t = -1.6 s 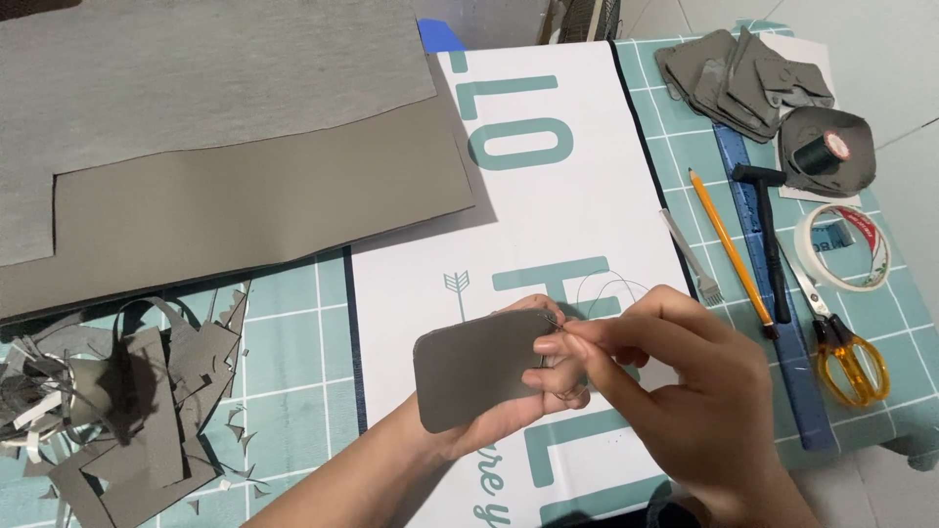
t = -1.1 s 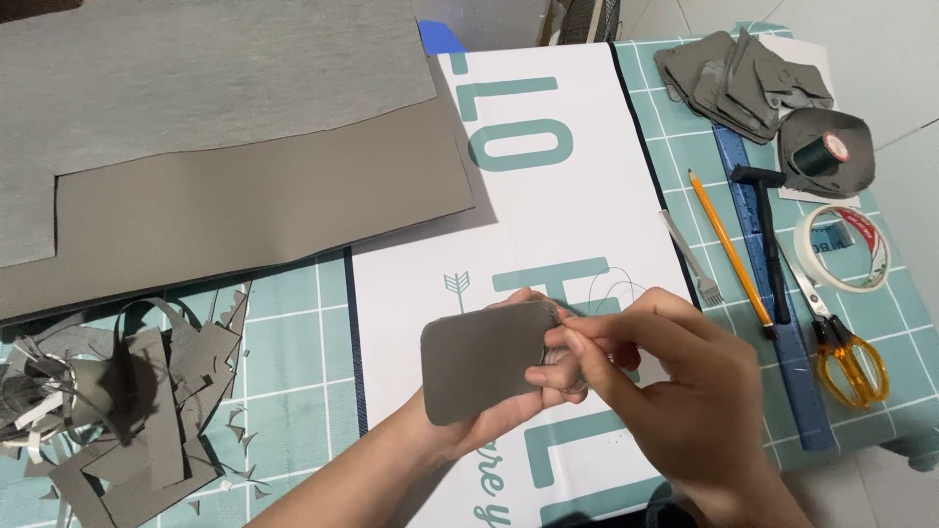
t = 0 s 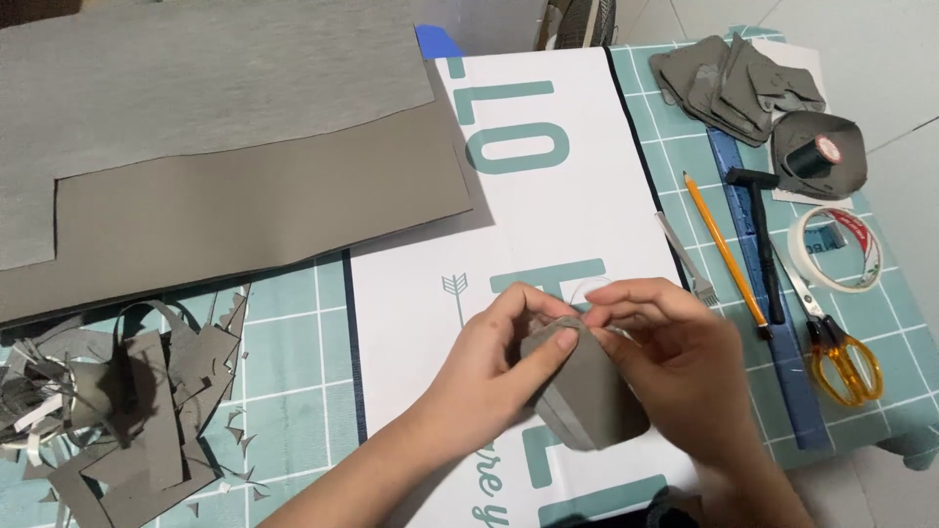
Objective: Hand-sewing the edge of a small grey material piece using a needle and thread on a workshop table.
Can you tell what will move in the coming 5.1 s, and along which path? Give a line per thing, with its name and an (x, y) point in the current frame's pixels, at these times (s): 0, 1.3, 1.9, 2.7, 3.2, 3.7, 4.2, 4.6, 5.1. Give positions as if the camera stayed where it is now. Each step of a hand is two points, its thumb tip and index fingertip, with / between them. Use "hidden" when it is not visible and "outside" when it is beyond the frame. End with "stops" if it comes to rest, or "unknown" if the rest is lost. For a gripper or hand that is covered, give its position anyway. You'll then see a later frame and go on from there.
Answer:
small grey rounded leather piece: (587, 386) (578, 374) (569, 318) (582, 318) (563, 332) (564, 325) (564, 326) (574, 297) (580, 289)
sewing needle with dark thread: (581, 318) (581, 339) (606, 322) (637, 301) (564, 309) (571, 305) (568, 309) (564, 307) (574, 320)
left hand: (570, 329)/(573, 326) (578, 343)/(572, 349) (550, 307)/(549, 303) (539, 303)/(544, 293) (545, 309)/(552, 292) (545, 306)/(554, 289) (546, 313)/(550, 294) (530, 323)/(540, 319) (546, 333)/(565, 328)
right hand: (593, 334)/(592, 300) (599, 338)/(594, 357) outside (664, 316)/(666, 304) (575, 324)/(584, 316) (582, 320)/(591, 316) (581, 323)/(588, 320) stops

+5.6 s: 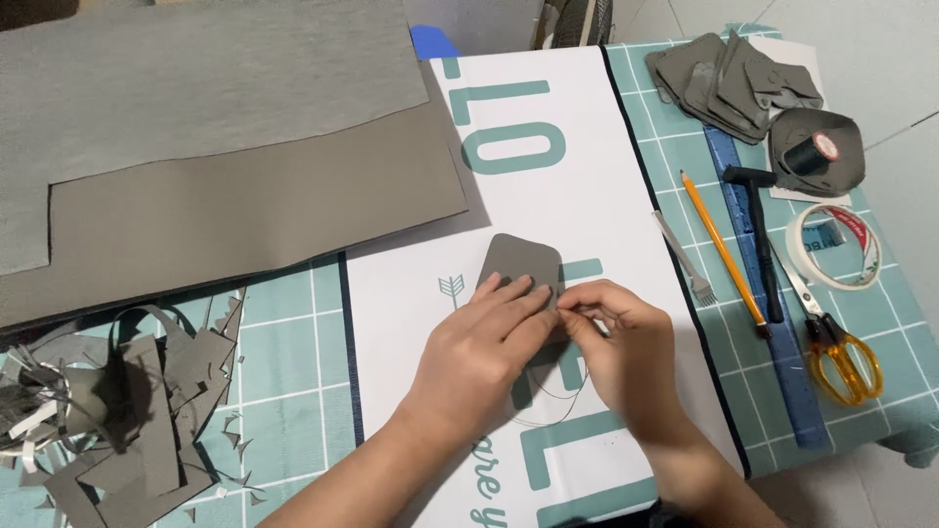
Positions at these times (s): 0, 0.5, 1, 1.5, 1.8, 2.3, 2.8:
small grey rounded leather piece: (522, 273) (532, 276) (533, 273) (556, 293) (547, 292) (557, 322) (545, 356)
left hand: (526, 331)/(551, 312) (534, 337)/(561, 317) (534, 331)/(553, 311) (543, 332)/(567, 327) (558, 338)/(569, 329) (555, 332)/(561, 343) (535, 329)/(562, 343)
right hand: (564, 317)/(557, 310) (572, 322)/(563, 313) (562, 327)/(558, 313) (576, 339)/(573, 322) (588, 325)/(587, 304) (576, 308)/(569, 309) (577, 317)/(585, 316)

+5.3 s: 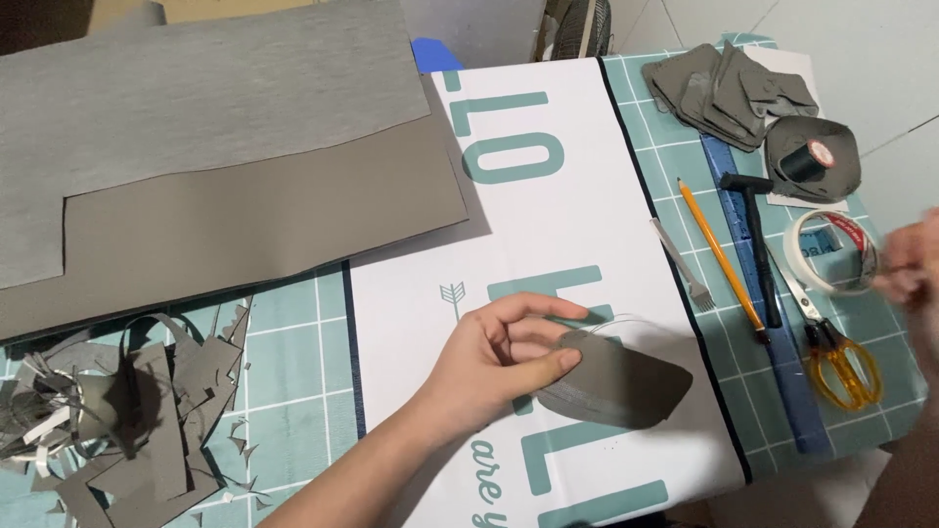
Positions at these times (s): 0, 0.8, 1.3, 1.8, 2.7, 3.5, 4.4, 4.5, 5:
small grey rounded leather piece: (613, 380) (576, 389) (513, 367) (557, 345) (568, 324) (544, 282) (555, 292) stops
sewing needle with dark thread: (871, 276) (595, 382) (584, 319) (579, 328) (577, 315) (574, 318) (566, 306) (567, 317) (621, 329)
left hand: (575, 357)/(586, 322) (561, 325)/(566, 327) (525, 295)/(552, 313) (529, 298)/(533, 305) (543, 320)/(557, 316) (543, 335)/(564, 324) (542, 325)/(558, 323) (552, 326)/(554, 326) (500, 279)/(501, 268)
right hand: (885, 238)/(872, 227) (608, 386)/(608, 385) (622, 333)/(602, 341) (599, 344)/(595, 333) (596, 336)/(592, 328) (580, 324)/(572, 316) (568, 330)/(572, 330) (568, 334)/(577, 339) (637, 341)/(644, 354)

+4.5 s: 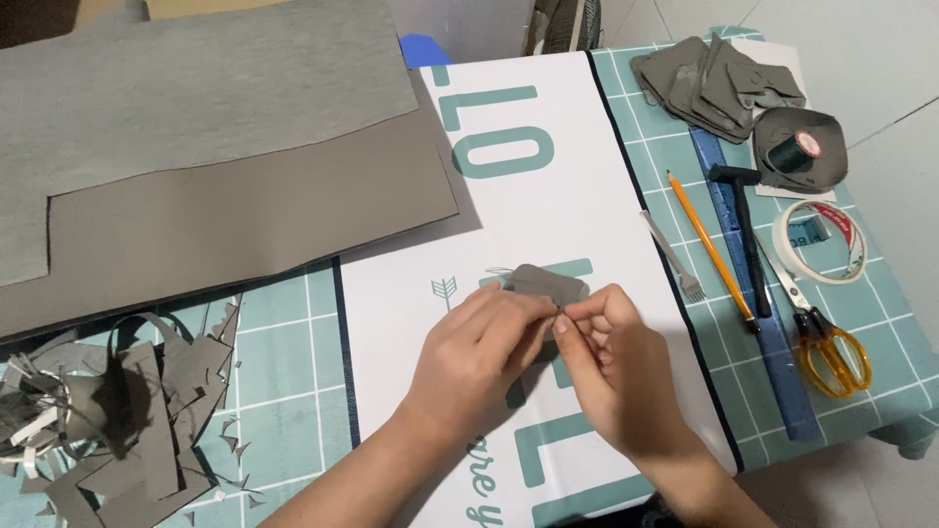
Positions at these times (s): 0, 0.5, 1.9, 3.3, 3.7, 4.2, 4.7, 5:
small grey rounded leather piece: (546, 290) (544, 285) (469, 371) (538, 362) (541, 361) (533, 376) (552, 364) (557, 366)
sewing needle with dark thread: (560, 309) (614, 320) (529, 321) (543, 303) (548, 315) (535, 319) (566, 307) (570, 321)
left hand: (545, 317)/(547, 318) (493, 272)/(494, 261) (532, 313)/(543, 301) (543, 322)/(543, 273) (547, 333)/(547, 287) (534, 334)/(532, 296) (541, 321)/(541, 263) (551, 325)/(552, 276)
right hand: (561, 326)/(570, 332) (630, 332)/(637, 345) (557, 339)/(547, 334) (559, 316)/(548, 310) (565, 325)/(542, 319) (546, 323)/(537, 321) (609, 330)/(630, 289) (574, 328)/(586, 320)

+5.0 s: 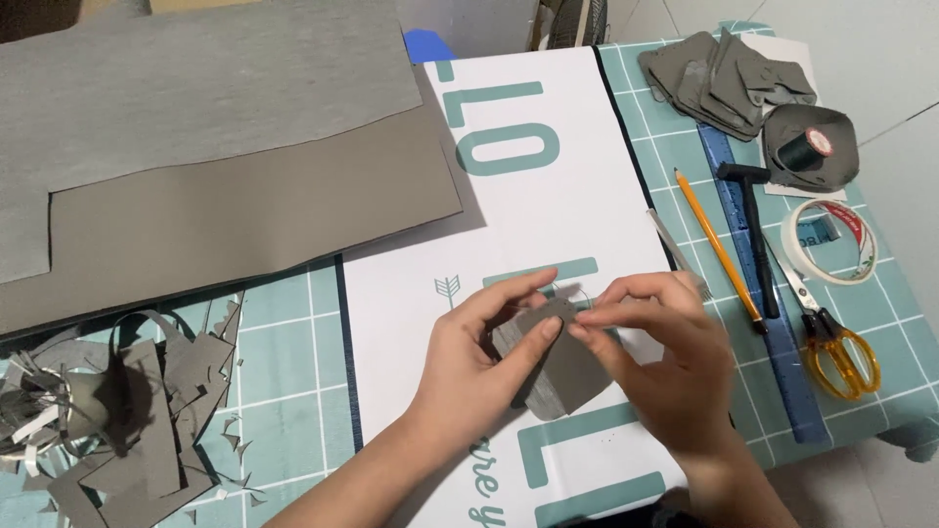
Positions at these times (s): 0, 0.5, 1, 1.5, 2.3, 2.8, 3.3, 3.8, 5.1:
small grey rounded leather piece: (558, 364) (572, 370) (569, 381) (571, 382) (580, 325) (565, 318) (574, 330) (550, 342) (562, 339)
sewing needle with dark thread: (571, 318) (588, 319) (580, 325) (586, 338) hidden hidden (613, 290) (559, 316) (577, 305)
left hand: (551, 322)/(553, 273) (555, 329)/(556, 333) (557, 336)/(561, 337) (562, 349)/(566, 341) (554, 329)/(559, 314) (530, 307)/(527, 292) (548, 316)/(560, 298) (547, 317)/(559, 306) (541, 306)/(547, 298)
right hand: (575, 326)/(588, 317) (604, 319)/(603, 318) (594, 320)/(599, 326) (604, 320)/(614, 328) (904, 312)/(885, 308) (911, 296)/(877, 300) (637, 309)/(625, 304) (571, 331)/(573, 334) (591, 327)/(596, 313)

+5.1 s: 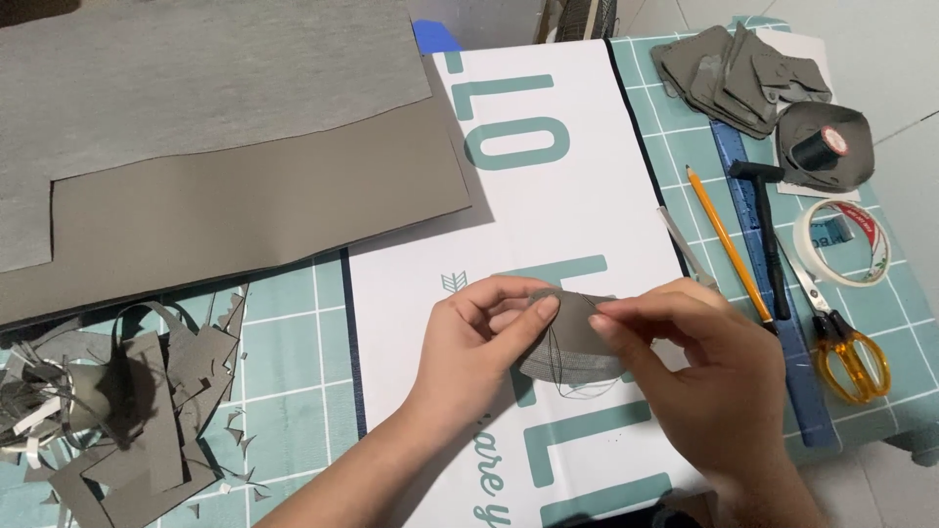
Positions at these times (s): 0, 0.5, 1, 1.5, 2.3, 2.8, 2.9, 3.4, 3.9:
small grey rounded leather piece: (572, 337) (570, 338) (572, 320) (581, 301) (577, 351) (611, 341) (615, 368) (608, 365) (605, 349)
sewing needle with dark thread: (588, 304) (583, 310) (581, 315) (570, 306) (584, 313) (709, 227) (781, 210) (890, 245) (920, 255)
left hand: (551, 304)/(557, 296) (552, 306)/(560, 291) (548, 318)/(556, 309) (541, 320)/(557, 311) (573, 340)/(581, 343) (575, 336)/(584, 328) (574, 336)/(580, 322) (569, 328)/(577, 322) (562, 330)/(573, 307)
right hand: (602, 326)/(608, 312) (599, 336)/(607, 328) (592, 330)/(595, 335) (584, 328)/(587, 321) (599, 317)/(592, 328) (701, 270)/(712, 232) (750, 245)/(776, 216) outside outside/(919, 239)

